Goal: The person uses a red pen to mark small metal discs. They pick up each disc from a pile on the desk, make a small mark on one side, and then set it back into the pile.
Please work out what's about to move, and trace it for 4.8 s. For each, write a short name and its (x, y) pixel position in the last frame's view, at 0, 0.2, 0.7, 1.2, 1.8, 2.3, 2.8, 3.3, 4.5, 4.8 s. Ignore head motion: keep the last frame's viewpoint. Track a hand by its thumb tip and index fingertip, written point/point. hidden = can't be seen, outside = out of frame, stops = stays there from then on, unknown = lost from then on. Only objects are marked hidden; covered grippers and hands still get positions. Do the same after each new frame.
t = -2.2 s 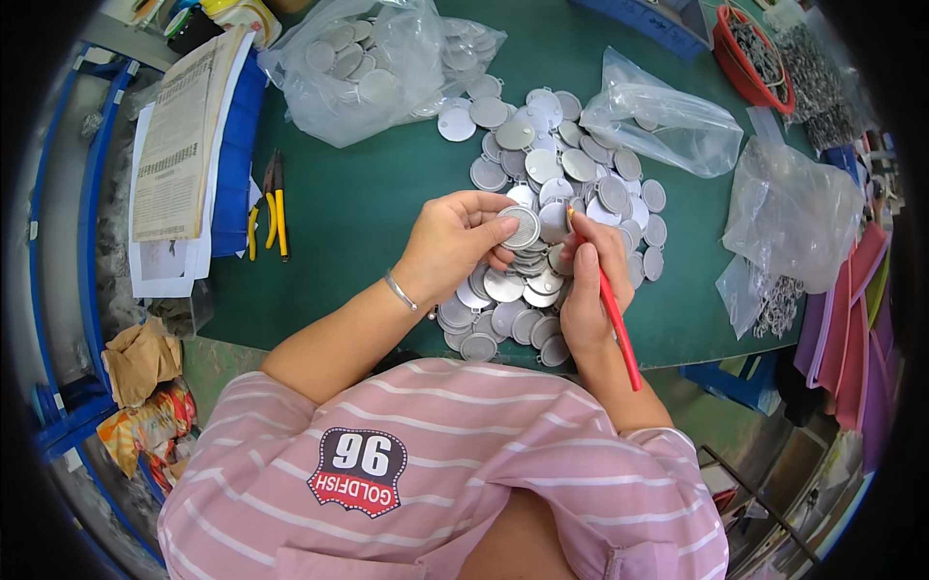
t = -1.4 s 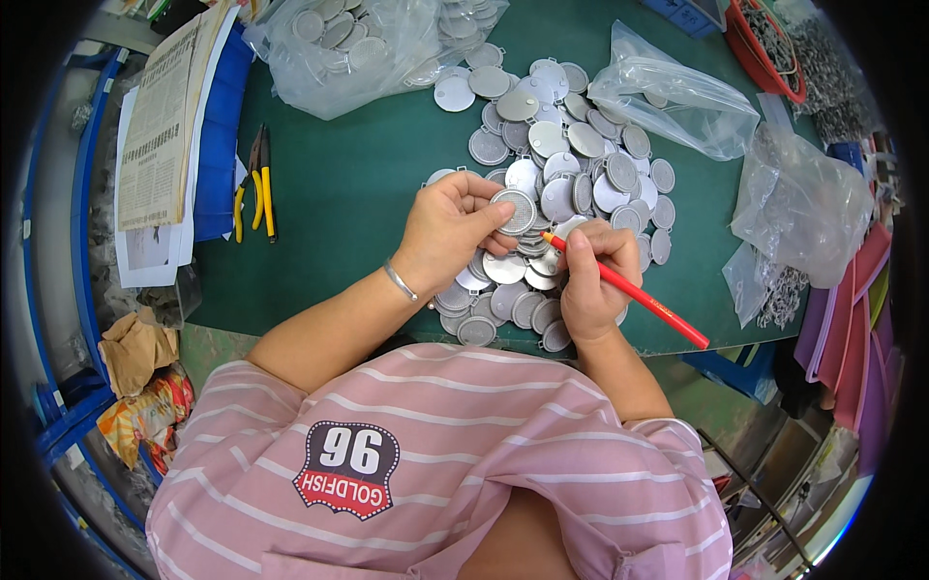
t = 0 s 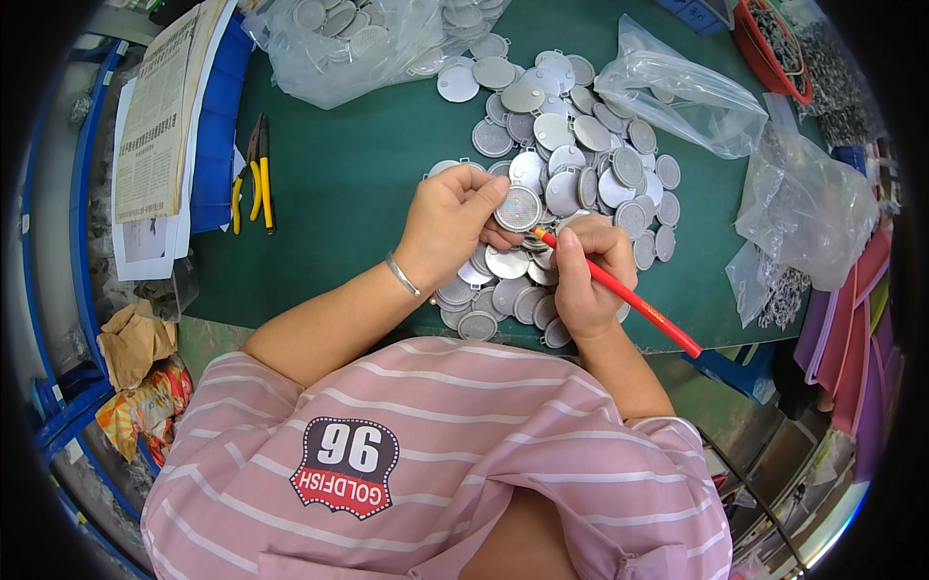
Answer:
red pen: (618, 290) (610, 293) (604, 295) (605, 276) (644, 276) (629, 279) (605, 275) (627, 269) (639, 280) (628, 281)
round silver metal disc: (517, 209) (517, 208) (519, 210) (549, 212) outside hidden hidden hidden hidden hidden
round silver metal disc: (446, 171) (446, 171) (446, 171) (446, 171) (446, 171) (491, 179) (537, 189) (514, 172) (522, 196) (521, 196)
left hand: (508, 181)/(507, 192) (503, 178)/(506, 192) (506, 184)/(507, 193) (509, 193)/(511, 196) (343, 28)/(331, 13) (466, 167)/(462, 141) (523, 215)/(515, 205) (517, 177)/(502, 155) (518, 191)/(513, 188) (516, 191)/(512, 188)
right hand: (559, 234)/(574, 250) (549, 238)/(565, 251) (546, 245)/(558, 249) (566, 215)/(584, 208) (607, 214)/(611, 209) (587, 217)/(596, 208) (546, 215)/(565, 204) (592, 201)/(603, 199) (589, 224)/(599, 227) (571, 224)/(582, 235)

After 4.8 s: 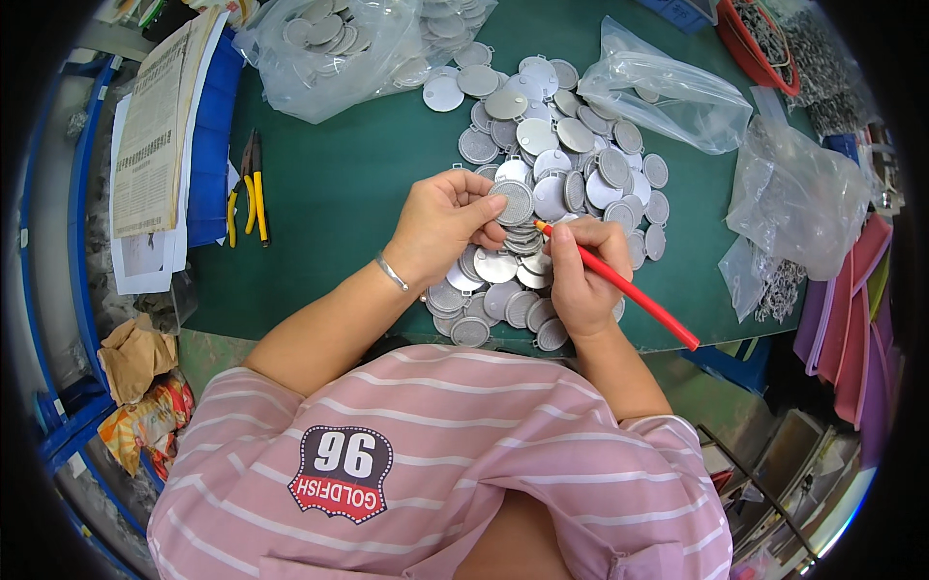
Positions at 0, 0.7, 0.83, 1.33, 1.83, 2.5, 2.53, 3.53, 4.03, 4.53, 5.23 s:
round silver metal disc: (509, 202) (512, 204) (512, 204) (511, 203) (511, 204) hidden hidden (529, 214) hidden hidden hidden
round silver metal disc: (457, 188) (457, 188) (457, 188) (457, 188) (457, 188) (457, 188) (457, 188) (457, 188) (457, 188) (480, 188) (498, 212)
right hand: (558, 227)/(569, 238) (556, 223)/(570, 230) (554, 222)/(567, 230) (554, 230)/(561, 241) (544, 230)/(556, 240) (538, 236)/(551, 246) (536, 237)/(550, 246) (579, 212)/(585, 202) (586, 221)/(590, 212) (572, 217)/(570, 184) (558, 233)/(570, 241)

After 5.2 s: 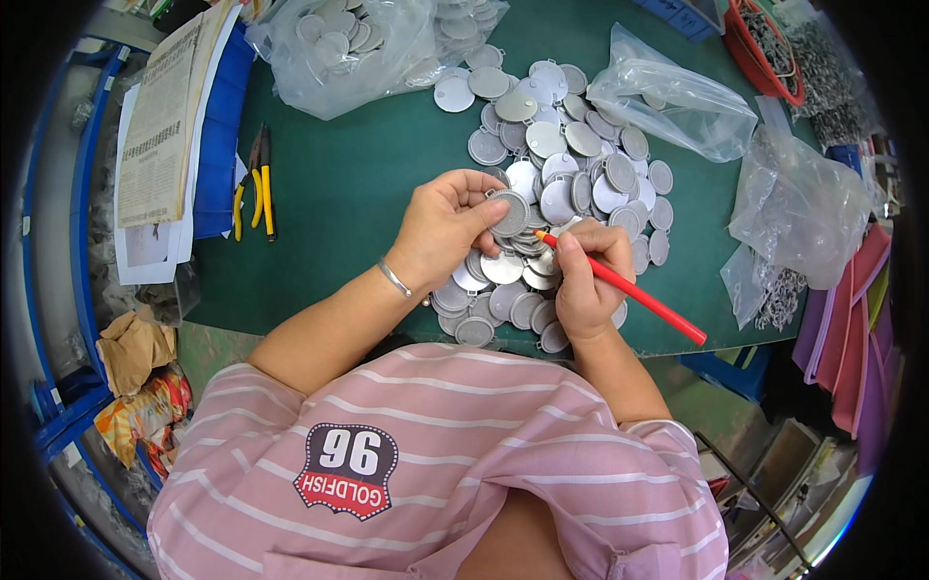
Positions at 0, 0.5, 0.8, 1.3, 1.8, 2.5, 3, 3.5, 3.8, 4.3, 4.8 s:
red pen: (621, 284) (622, 283) (615, 284) (619, 288) (610, 289) (593, 294) (588, 287) (637, 280) (629, 281) (619, 283) (589, 277)
round silver metal disc: (505, 213) (509, 215) (510, 216) (509, 215) (508, 216) (507, 217) (524, 220) (373, 28) hidden hidden hidden
round silver metal disc: (488, 146) (488, 146) (488, 146) (488, 146) (488, 146) (488, 146) (488, 146) (488, 146) (488, 146) (489, 153) (520, 227)
right hand: (564, 236)/(576, 244) (566, 234)/(577, 242) (561, 231)/(573, 237) (557, 244)/(570, 253) (551, 242)/(562, 253) (529, 250)/(543, 256) (545, 229)/(561, 220) (599, 221)/(605, 214) (587, 223)/(592, 218) (581, 223)/(592, 213) (570, 215)/(574, 197)

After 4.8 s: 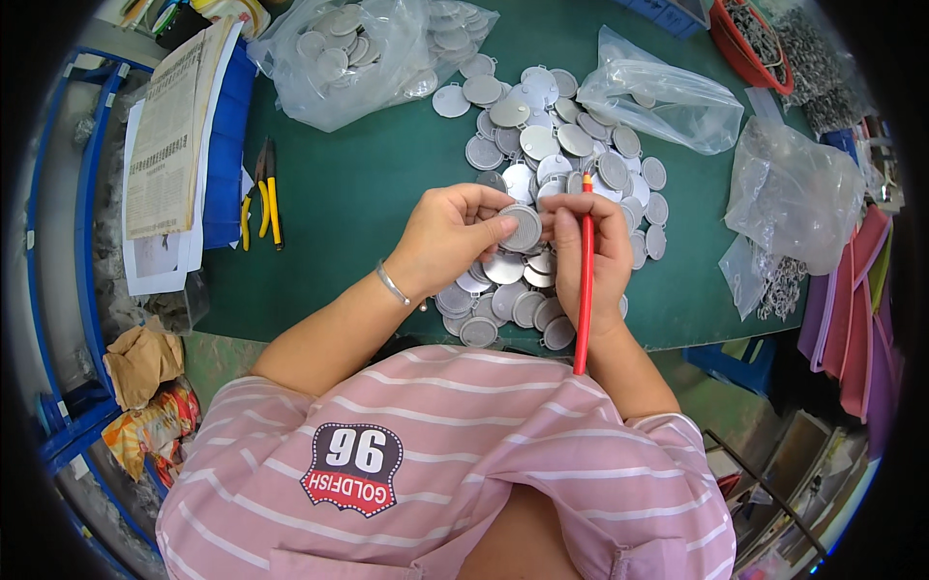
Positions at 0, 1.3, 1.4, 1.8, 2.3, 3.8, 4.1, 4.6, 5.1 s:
red pen: (586, 273) (610, 283) (609, 283) (612, 284) (604, 286) (596, 291) (600, 286) (614, 269) (638, 263)
round silver metal disc: (518, 228) (509, 217) (508, 216) (508, 216) (508, 216) (509, 217) (508, 217) (532, 220) (506, 182)
right hand: (566, 213)/(568, 196) (559, 238)/(567, 248) (559, 237)/(566, 247) (556, 238)/(564, 249) (545, 246)/(556, 253) (535, 251)/(548, 255) (539, 247)/(552, 255) (561, 222)/(572, 213) (599, 217)/(601, 207)

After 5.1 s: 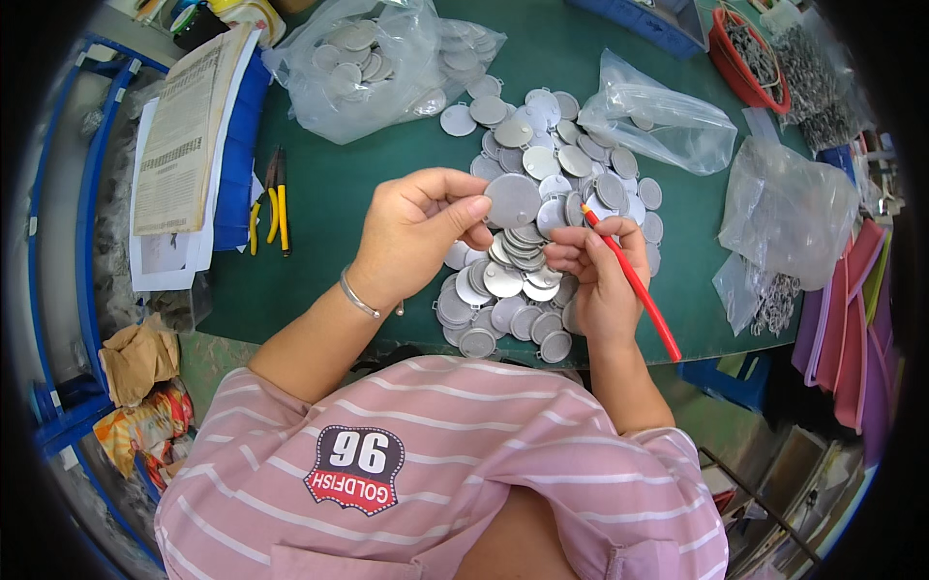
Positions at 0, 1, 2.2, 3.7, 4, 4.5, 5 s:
red pen: (633, 280) (623, 289) (606, 287) (601, 292) (604, 296) (600, 295) (593, 298)
round silver metal disc: (488, 171) (488, 171) (507, 222) stops
left hand: (484, 204)/(487, 191) (418, 112)/(423, 94) (504, 219)/(499, 209) (502, 222)/(498, 214) (502, 222)/(498, 214) (501, 220)/(499, 211) (500, 220)/(500, 204)
right hand: (597, 235)/(599, 226) (593, 238)/(584, 214) (567, 240)/(580, 236) (552, 241)/(566, 251) (547, 252)/(561, 263) (543, 253)/(557, 263) (535, 256)/(552, 265)

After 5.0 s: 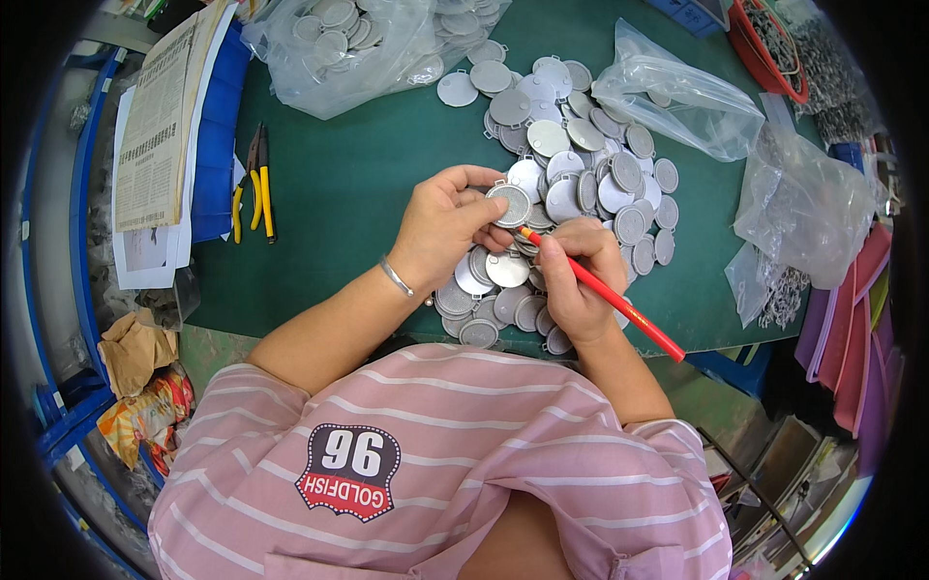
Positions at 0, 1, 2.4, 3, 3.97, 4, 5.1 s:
red pen: (604, 290) (601, 295) (639, 271) (643, 282) (623, 293) (624, 294) (602, 301)
round silver metal disc: (508, 204) (505, 211) (500, 153) hidden hidden hidden hidden
round silver metal disc: (457, 88) (457, 88) (457, 88) hidden (513, 209) stops
left hand: (503, 200)/(502, 181) (491, 179)/(505, 183) (457, 154)/(467, 153) (462, 103)/(462, 88) (511, 201)/(504, 197) stops
right hand: (542, 241)/(560, 252) (541, 244)/(559, 253) (600, 213)/(601, 204) (606, 223)/(607, 216) (598, 229)/(606, 202) (598, 231)/(603, 209) (551, 255)/(561, 257)

